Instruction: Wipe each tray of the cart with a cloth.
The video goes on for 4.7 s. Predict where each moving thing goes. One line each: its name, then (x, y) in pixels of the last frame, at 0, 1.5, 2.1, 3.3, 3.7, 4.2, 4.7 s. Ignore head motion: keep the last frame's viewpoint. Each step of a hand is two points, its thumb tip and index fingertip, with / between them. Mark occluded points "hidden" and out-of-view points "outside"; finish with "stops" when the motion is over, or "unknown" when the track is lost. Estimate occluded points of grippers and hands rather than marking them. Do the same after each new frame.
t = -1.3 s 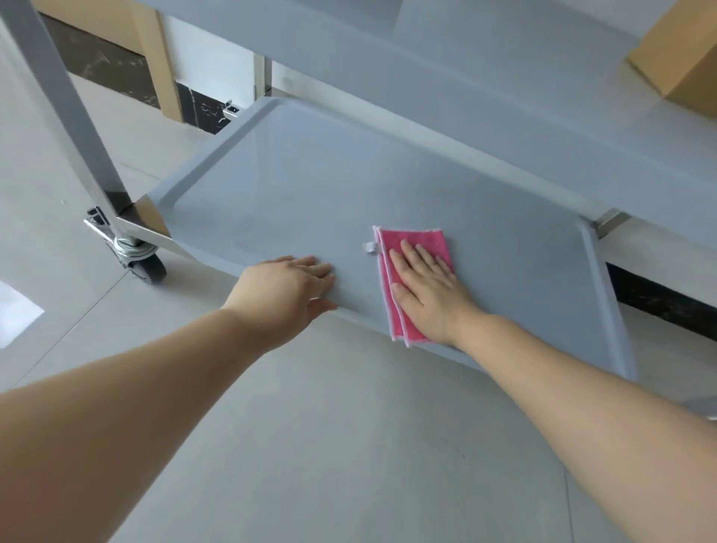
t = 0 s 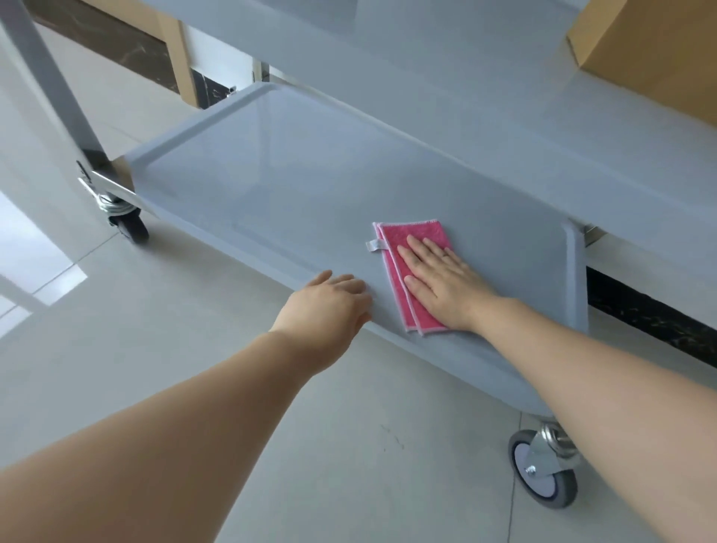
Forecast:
pink cleaning cloth: (417, 274) (458, 308) (461, 305) (542, 262) (519, 339) (513, 353) (432, 333)
left hand: (371, 305)/(365, 314) (390, 314)/(385, 303) (424, 330)/(415, 342) (428, 343)/(420, 327) (428, 340)/(425, 324) (383, 328)/(408, 303) (338, 318)/(365, 306)
right hand: (407, 273)/(402, 240) (448, 309)/(444, 271) (456, 310)/(448, 274) (523, 264)/(528, 242) (498, 333)/(505, 302) (492, 359)/(498, 322) (433, 346)/(438, 299)

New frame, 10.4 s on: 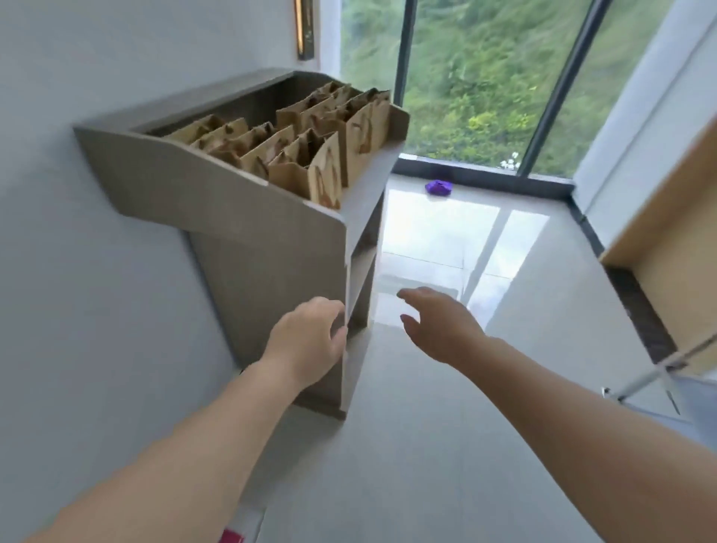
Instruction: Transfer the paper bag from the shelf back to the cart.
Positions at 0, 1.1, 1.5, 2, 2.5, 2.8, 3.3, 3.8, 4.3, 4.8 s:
left hand: (343, 324)/(341, 309) (710, 252)/(716, 245) outside (707, 326)/(714, 326) (692, 384)/(702, 382) (700, 388)/(711, 386) (703, 377)/outside (708, 381)/outside outside outside
right hand: (403, 310)/(397, 293) outside outside outside outside outside outside outside outside outside

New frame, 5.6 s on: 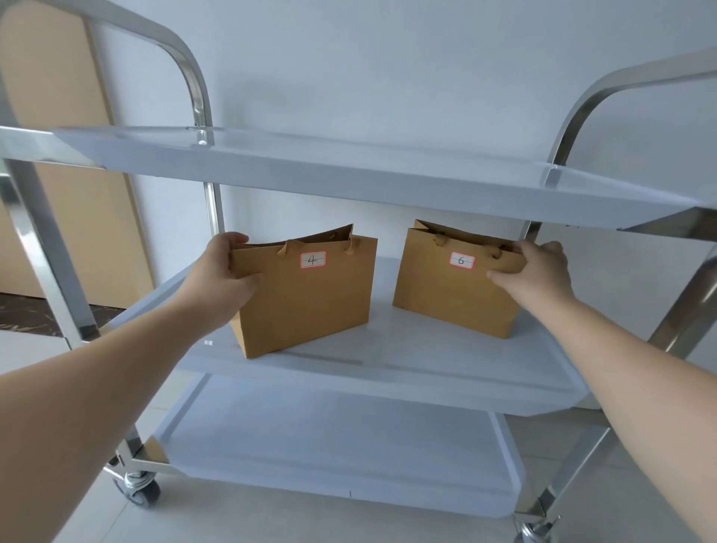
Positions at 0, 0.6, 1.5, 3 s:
brown paper bag labeled 4: (305, 291) (262, 312) outside (238, 25)
brown paper bag labeled 6: (462, 279) (446, 297) (307, 199) (408, 82)
left hand: (257, 272)/(248, 236) (197, 274)/(199, 262) outside outside
right hand: (491, 273)/(511, 249) (472, 269)/(484, 282) (352, 110)/(343, 94) (440, 57)/(432, 54)

